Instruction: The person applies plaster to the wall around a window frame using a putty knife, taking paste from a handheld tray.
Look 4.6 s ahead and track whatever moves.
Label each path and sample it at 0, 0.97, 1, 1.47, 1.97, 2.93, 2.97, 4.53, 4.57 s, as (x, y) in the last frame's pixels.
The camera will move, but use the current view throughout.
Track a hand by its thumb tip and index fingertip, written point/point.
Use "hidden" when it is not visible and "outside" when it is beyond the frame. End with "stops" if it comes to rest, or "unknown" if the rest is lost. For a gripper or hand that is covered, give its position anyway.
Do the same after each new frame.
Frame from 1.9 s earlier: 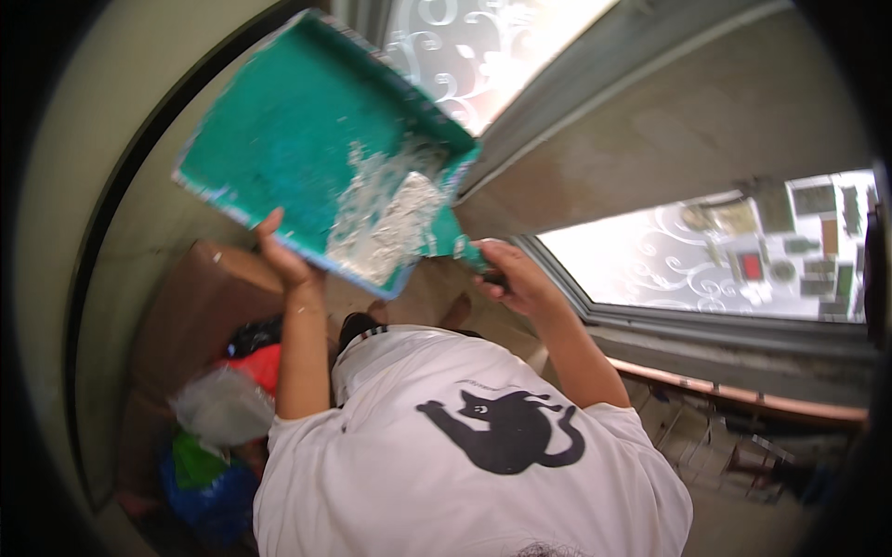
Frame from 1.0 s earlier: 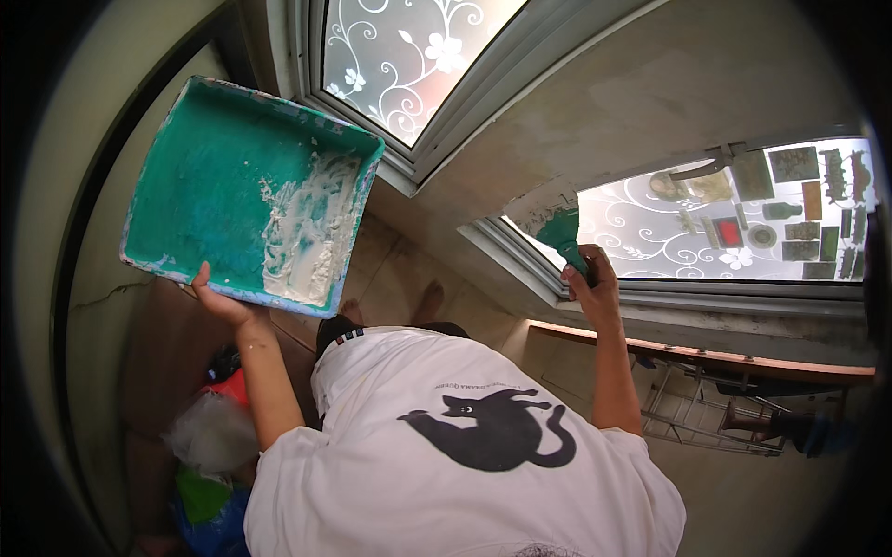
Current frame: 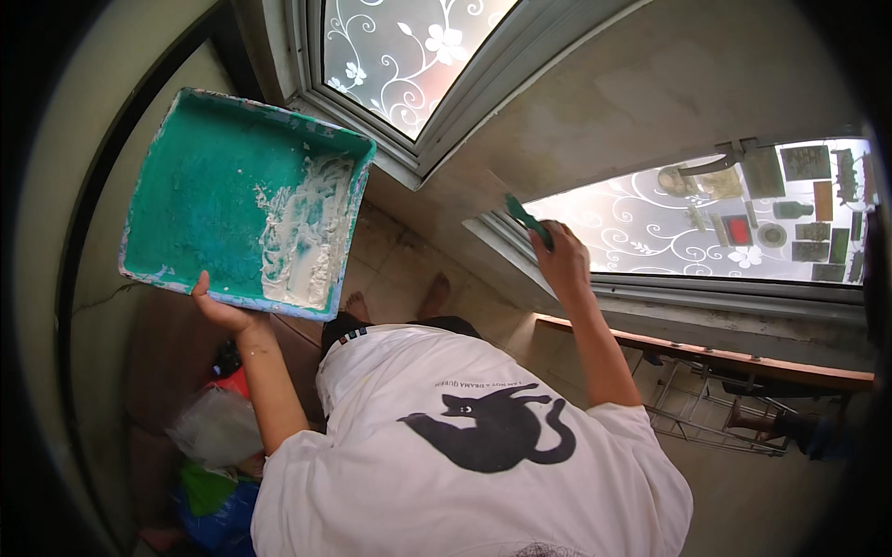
green putty knife: (519, 213) (578, 209) (579, 211) (561, 213) (482, 200) (514, 206) (515, 206) (535, 218) (535, 217)
right hand: (537, 231)/(544, 224) (592, 233)/(598, 227) (593, 236)/(598, 230) (576, 232)/(580, 228) (491, 219)/(501, 218) (522, 230)/(532, 236) (523, 230)/(533, 236) (546, 238)/(553, 239) (546, 238)/(554, 239)

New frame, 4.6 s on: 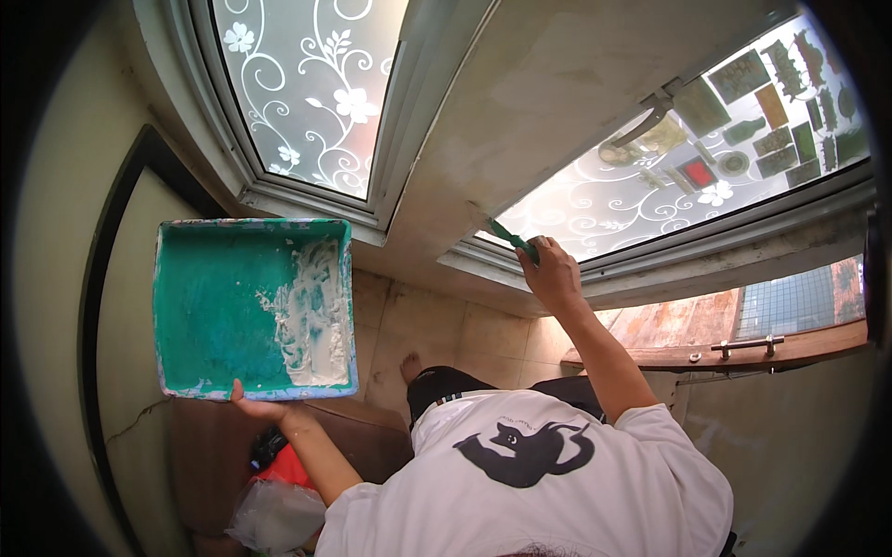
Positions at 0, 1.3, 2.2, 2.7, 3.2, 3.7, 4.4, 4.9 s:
green plaster tray: (255, 306) (261, 307) (257, 308) (254, 305) (256, 305) (258, 304) (245, 324) (246, 329)
green putty knife: (506, 235) (475, 208) (467, 220) (497, 194) (510, 197) (515, 208) (333, 345) (347, 346)
right hand: (522, 251)/(531, 248) (493, 223)/(505, 223) (486, 232)/(493, 225) (516, 218)/(520, 209) (534, 221)/(538, 209) (546, 226)/(549, 212) (385, 353)/(354, 344) (395, 354)/(361, 343)

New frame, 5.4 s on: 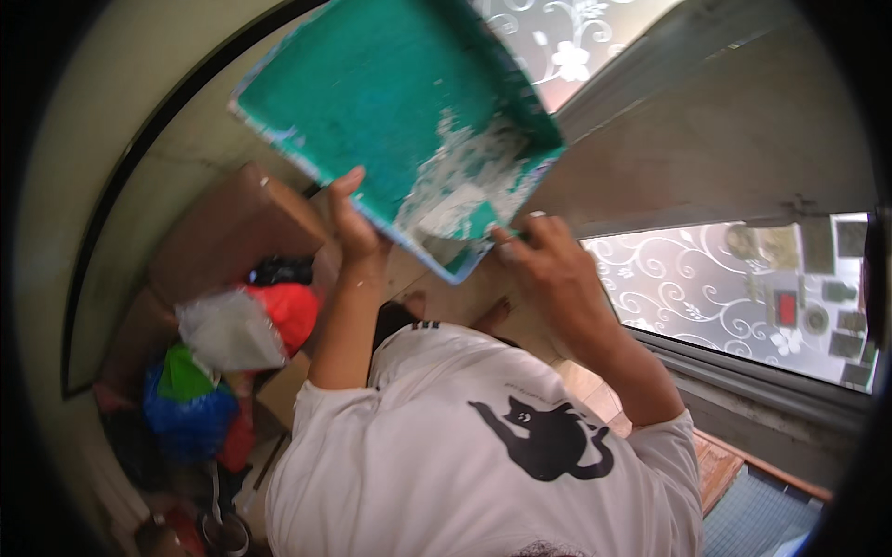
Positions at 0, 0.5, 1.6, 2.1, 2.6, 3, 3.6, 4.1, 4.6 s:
green plaster tray: (401, 128) (415, 106) (419, 110) (414, 113) (412, 113) (416, 114) stops
green putty knife: (479, 221) (492, 225) (644, 187) (860, 190) hidden hidden hidden hidden hidden
left hand: (352, 172)/(360, 143) (346, 166)/(357, 137) (334, 164)/(362, 130) (329, 170)/(362, 138) stops
right hand: (524, 273)/(501, 237) (534, 249)/(525, 226) (687, 237)/(661, 223) (859, 251)/(861, 220) unknown

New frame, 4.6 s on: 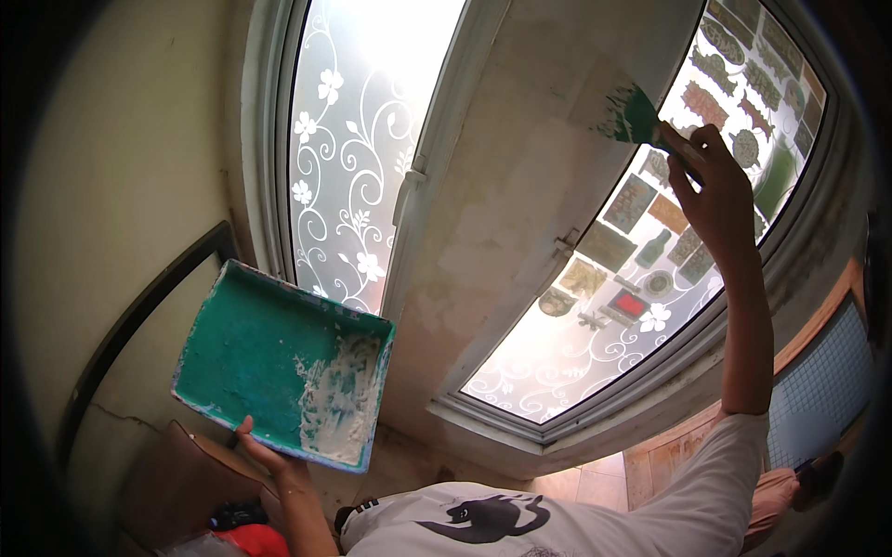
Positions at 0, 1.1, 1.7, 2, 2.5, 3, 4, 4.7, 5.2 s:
green plaster tray: (283, 365) (290, 360) (287, 364) (288, 367) (287, 365) (287, 366) (270, 380) stops
green putty knife: (638, 118) (567, 73) (553, 103) (519, 185) (524, 175) (528, 165) (391, 382) (354, 420) (357, 406)
left hand: (247, 419)/(262, 393) (245, 416)/(263, 389) (248, 415)/(266, 389) (248, 415)/(266, 391) (247, 414)/(262, 391) (245, 415)/(261, 389) (249, 421)/(249, 396) (269, 426)/(264, 402) (260, 426)/(258, 402)
right hand: (673, 156)/(659, 122) (558, 115)/(574, 86) (537, 154)/(570, 123) (501, 226)/(522, 214) (506, 212)/(513, 218) (515, 215)/(527, 210) (421, 388)/(425, 374) (374, 424)/(378, 413) (377, 419)/(377, 405)

